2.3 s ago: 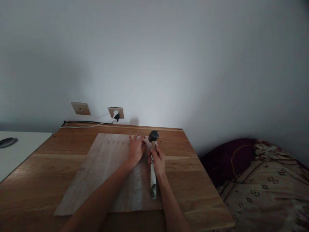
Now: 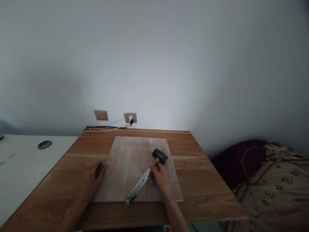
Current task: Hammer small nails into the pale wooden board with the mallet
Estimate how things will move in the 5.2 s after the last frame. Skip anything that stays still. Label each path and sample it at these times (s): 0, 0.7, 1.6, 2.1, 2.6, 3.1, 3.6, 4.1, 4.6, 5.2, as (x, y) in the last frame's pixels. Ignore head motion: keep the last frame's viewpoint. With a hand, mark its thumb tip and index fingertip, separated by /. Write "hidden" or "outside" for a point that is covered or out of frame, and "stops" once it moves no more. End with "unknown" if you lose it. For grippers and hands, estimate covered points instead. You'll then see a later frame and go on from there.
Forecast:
black-headed mallet with white handle: (147, 174) (155, 178) stops
pale wooden board: (138, 166) (175, 172) (158, 173) (144, 175) stops
left hand: (103, 168)/(102, 164) (144, 174)/(147, 167) (132, 178)/(135, 168) (127, 150)/(130, 147) (128, 137)/(130, 139) (134, 147)/(134, 149) (137, 143)/(135, 146) (139, 143)/(136, 146) (138, 140)/(139, 144) (142, 142)/(143, 143)
right hand: (150, 162)/(151, 169) (204, 187)/(204, 181) (198, 198)/(197, 187) (165, 148)/(164, 147) (165, 136)/(163, 140) (156, 145)/(157, 146) (151, 144)/(154, 146) (152, 135)/(152, 142) (153, 134)/(152, 140) (145, 140)/(143, 142)

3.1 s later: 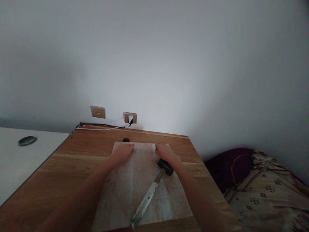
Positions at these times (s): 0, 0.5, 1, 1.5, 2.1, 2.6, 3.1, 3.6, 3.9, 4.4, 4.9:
pale wooden board: (142, 181) (142, 181) (142, 181) (142, 181) (142, 181) (142, 181) (142, 180) (121, 179) (91, 174) (78, 174) (122, 181)
bunch of small nails: hidden hidden hidden hidden (141, 151) (143, 155) (162, 168) stops
left hand: (133, 150)/(132, 151) (136, 146)/(134, 149) (138, 146)/(135, 149) (138, 143)/(138, 147) (142, 145)/(143, 147) (141, 147)/(144, 154) (110, 182)/(110, 174) (81, 176)/(83, 179) (45, 166)/(45, 172) (45, 168)/(39, 169) (93, 183)/(93, 178)
right hand: (156, 149)/(156, 150) (151, 147)/(154, 150) (153, 139)/(153, 146) (154, 138)/(153, 144) (147, 144)/(144, 146) (156, 151)/(154, 150) (178, 184)/(179, 177) (164, 186)/(160, 179) (131, 185)/(129, 176) (121, 188)/(120, 175) (163, 186)/(162, 182)

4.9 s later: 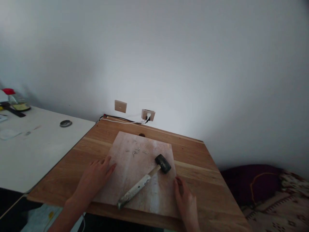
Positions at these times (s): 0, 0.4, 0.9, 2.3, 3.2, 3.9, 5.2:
black-headed mallet with white handle: (147, 178) (147, 178) (171, 196) (189, 194) (191, 195) (192, 189) hidden
pale wooden board: (139, 170) (159, 177) (166, 175) stops
left hand: (115, 166)/(114, 163) (130, 169)/(132, 164) (151, 155)/(157, 153) (170, 164)/(175, 164) (177, 156)/(181, 156) (176, 155)/(181, 152) (170, 160)/(172, 160)
right hand: (176, 182)/(175, 179) (188, 192)/(186, 184) (172, 186)/(172, 186) (186, 179)/(184, 181) (188, 179)/(185, 182) (188, 171)/(187, 176) unknown

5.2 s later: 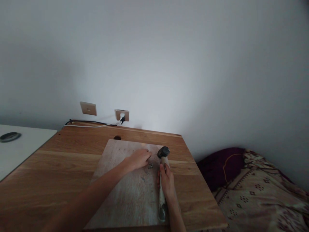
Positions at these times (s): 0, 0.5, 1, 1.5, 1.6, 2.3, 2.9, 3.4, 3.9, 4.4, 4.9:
black-headed mallet with white handle: hidden (162, 180) (163, 179) (158, 173) (158, 174) (162, 173) (163, 172) (162, 172) (162, 172) (161, 173) (159, 173)
left hand: (146, 160)/(149, 160) (148, 152)/(151, 151) (150, 153)/(152, 153) (147, 153)/(151, 148) (147, 153)/(150, 147) (149, 161)/(154, 157) (143, 160)/(148, 161) (140, 163)/(147, 160) (140, 158)/(146, 160) (143, 151)/(146, 150) (143, 152)/(146, 151)

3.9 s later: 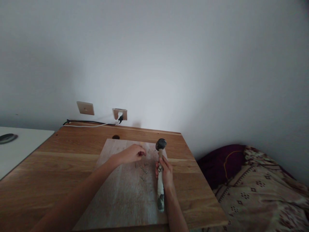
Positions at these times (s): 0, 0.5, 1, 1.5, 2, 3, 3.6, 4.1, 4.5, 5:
black-headed mallet with white handle: (160, 171) (159, 172) (158, 172) (154, 173) (151, 174) (156, 172) (158, 171) (148, 167) (145, 171) (145, 172)
left hand: (139, 157)/(144, 159) (141, 150)/(145, 149) (142, 151)/(145, 150) (143, 151)/(145, 150) (140, 152)/(144, 145) (139, 167)/(141, 171) (137, 151)/(140, 150) (136, 151)/(140, 146) stops
right hand: (159, 158)/(157, 161) (158, 158)/(156, 162) (156, 159)/(155, 164) (152, 160)/(150, 162) (147, 161)/(144, 161) (155, 159)/(154, 162) (157, 159)/(156, 163) (145, 154)/(144, 158) (142, 158)/(141, 161) (141, 158)/(140, 161)

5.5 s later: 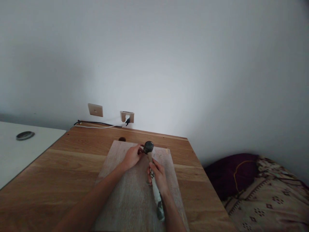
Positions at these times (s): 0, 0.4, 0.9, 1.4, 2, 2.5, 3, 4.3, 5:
black-headed mallet with white handle: (153, 175) (166, 171) (164, 171) (163, 171) (156, 171) (150, 173) (147, 174) (158, 172) (156, 172)
left hand: (141, 154)/(145, 147) (147, 163)/(150, 160) (142, 157)/(146, 159) (136, 151)/(142, 150) (136, 153)/(141, 149) (137, 153)/(141, 147) (136, 154)/(141, 146) (131, 152)/(135, 152) (134, 152)/(138, 151)
right hand: (150, 162)/(147, 164) (167, 157)/(163, 155) (165, 158)/(162, 156) (164, 158)/(161, 156) (153, 156)/(150, 156) (146, 158)/(143, 160) (144, 159)/(143, 164) (160, 157)/(157, 155) (157, 157)/(153, 155)

